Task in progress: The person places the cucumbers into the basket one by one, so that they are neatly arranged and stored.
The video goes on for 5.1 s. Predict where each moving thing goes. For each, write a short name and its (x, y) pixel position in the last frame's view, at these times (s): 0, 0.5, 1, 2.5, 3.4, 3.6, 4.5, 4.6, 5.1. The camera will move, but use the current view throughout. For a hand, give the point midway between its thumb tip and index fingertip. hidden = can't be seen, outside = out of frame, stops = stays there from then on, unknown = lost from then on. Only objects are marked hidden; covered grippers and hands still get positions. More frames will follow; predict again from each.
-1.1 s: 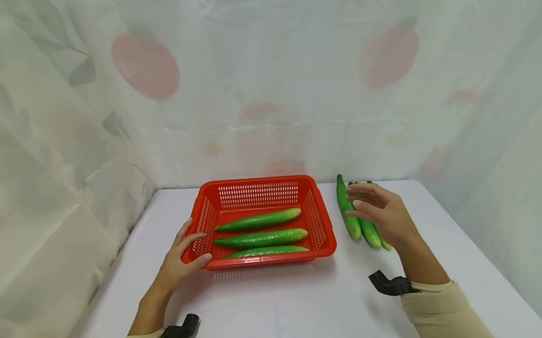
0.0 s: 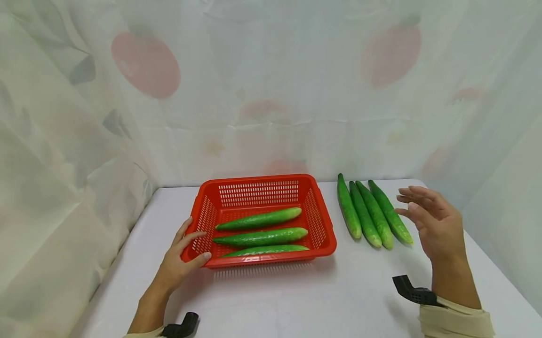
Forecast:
green cucumber: (390, 212) (390, 212) (390, 212) (388, 209) (399, 203) (400, 198) (382, 180) (378, 177) (353, 172)
right hand: (407, 198) (424, 195) (420, 199) (395, 221) (414, 218) (416, 214) (409, 196) (406, 194) (386, 187)

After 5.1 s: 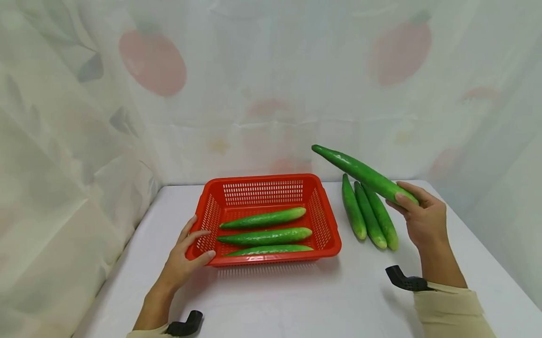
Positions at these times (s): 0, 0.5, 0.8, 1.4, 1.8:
green cucumber: (365, 175) (342, 177) (328, 184) (302, 197) (290, 203)
right hand: (392, 188) (370, 189) (356, 192) (329, 198) (315, 201)

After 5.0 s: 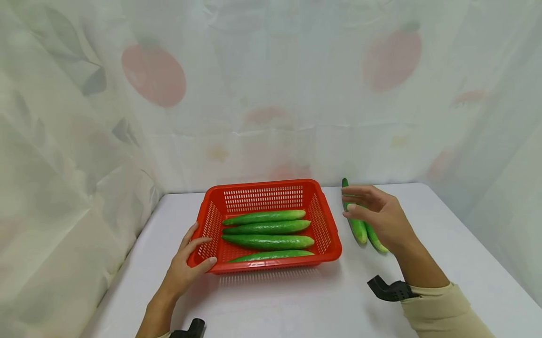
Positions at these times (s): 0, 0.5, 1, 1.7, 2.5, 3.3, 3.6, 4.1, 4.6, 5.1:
green cucumber: (382, 218) (382, 218) (382, 218) (382, 218) (382, 218) (381, 217) (382, 216) (389, 216) (396, 212) (394, 205)
right hand: (342, 199) (378, 193) (394, 200) (395, 209) (390, 219) (386, 227) (388, 230) (402, 227) (413, 226) (413, 218)

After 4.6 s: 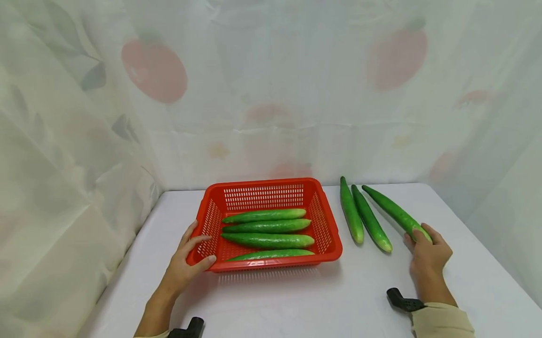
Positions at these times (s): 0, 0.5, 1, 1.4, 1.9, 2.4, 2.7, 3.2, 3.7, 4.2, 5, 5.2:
green cucumber: (398, 213) (396, 206) (384, 195) (367, 190) (342, 194) (313, 211) (298, 218) (277, 224) (270, 237) (262, 242) stops
right hand: (414, 226) (414, 219) (408, 205) (395, 202) (371, 202) (342, 210) (325, 214) (298, 216) (286, 226) (285, 229) (287, 223) (291, 216)

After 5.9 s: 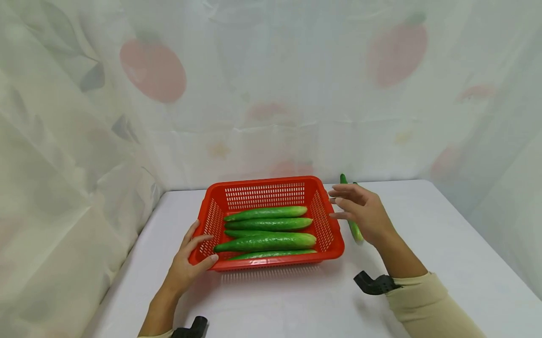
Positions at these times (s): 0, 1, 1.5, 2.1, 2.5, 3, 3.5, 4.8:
green cucumber: (372, 217) (372, 217) (372, 217) (372, 217) (372, 217) (372, 216) (374, 214) (378, 196)
right hand: (329, 194) (382, 188) (386, 196) (384, 209) (381, 216) (374, 224) (380, 225) (388, 208)

